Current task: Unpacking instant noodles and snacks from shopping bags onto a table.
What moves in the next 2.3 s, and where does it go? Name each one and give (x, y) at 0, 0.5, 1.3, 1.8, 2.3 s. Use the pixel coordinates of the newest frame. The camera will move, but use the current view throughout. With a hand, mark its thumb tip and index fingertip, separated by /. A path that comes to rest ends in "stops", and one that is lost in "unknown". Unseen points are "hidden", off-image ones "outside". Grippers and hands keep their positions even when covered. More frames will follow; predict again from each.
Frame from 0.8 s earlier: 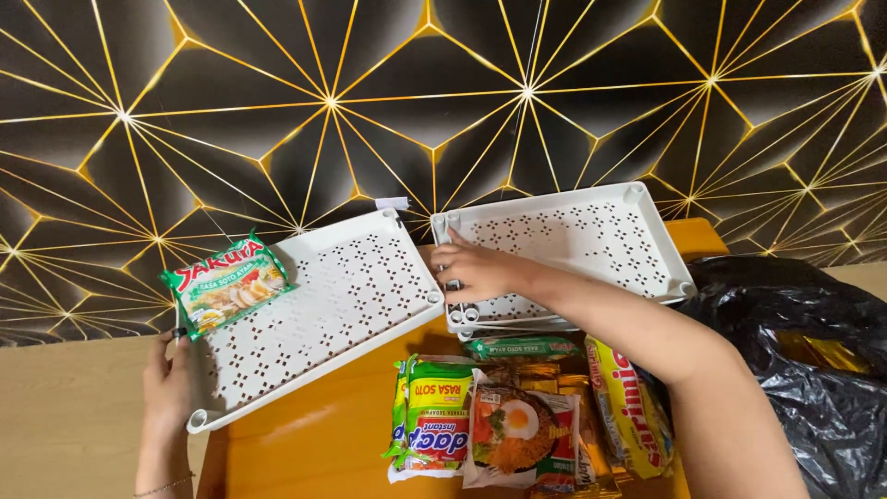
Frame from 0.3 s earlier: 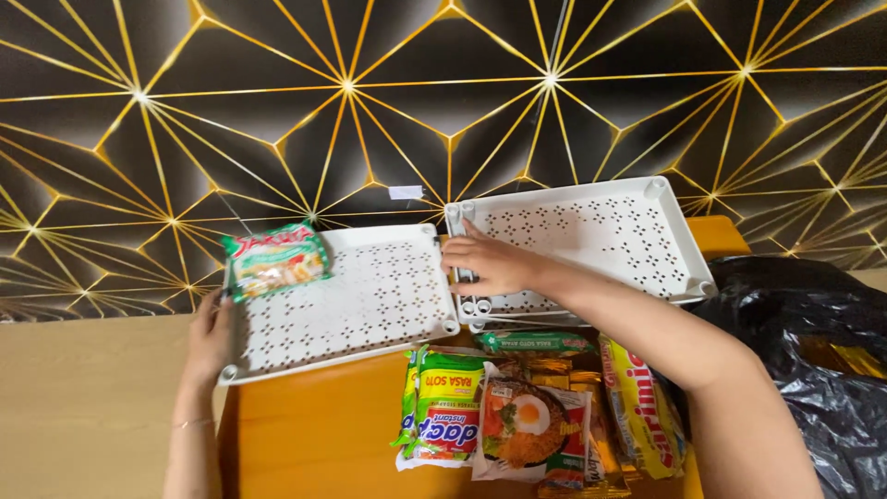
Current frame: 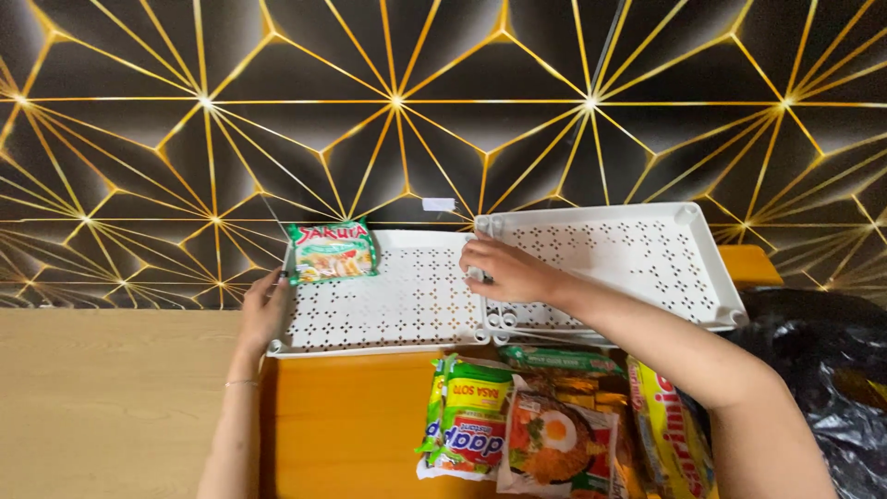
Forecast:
left hand: (285, 281)/(281, 266) (301, 249)/(297, 247) (282, 243)/(276, 238) (313, 238)/(306, 224) (469, 330)/(473, 318)
right hand: (467, 286)/(468, 273) (360, 232)/(368, 250) (351, 240)/(353, 240) (406, 260)/(399, 254) (522, 321)/(508, 320)

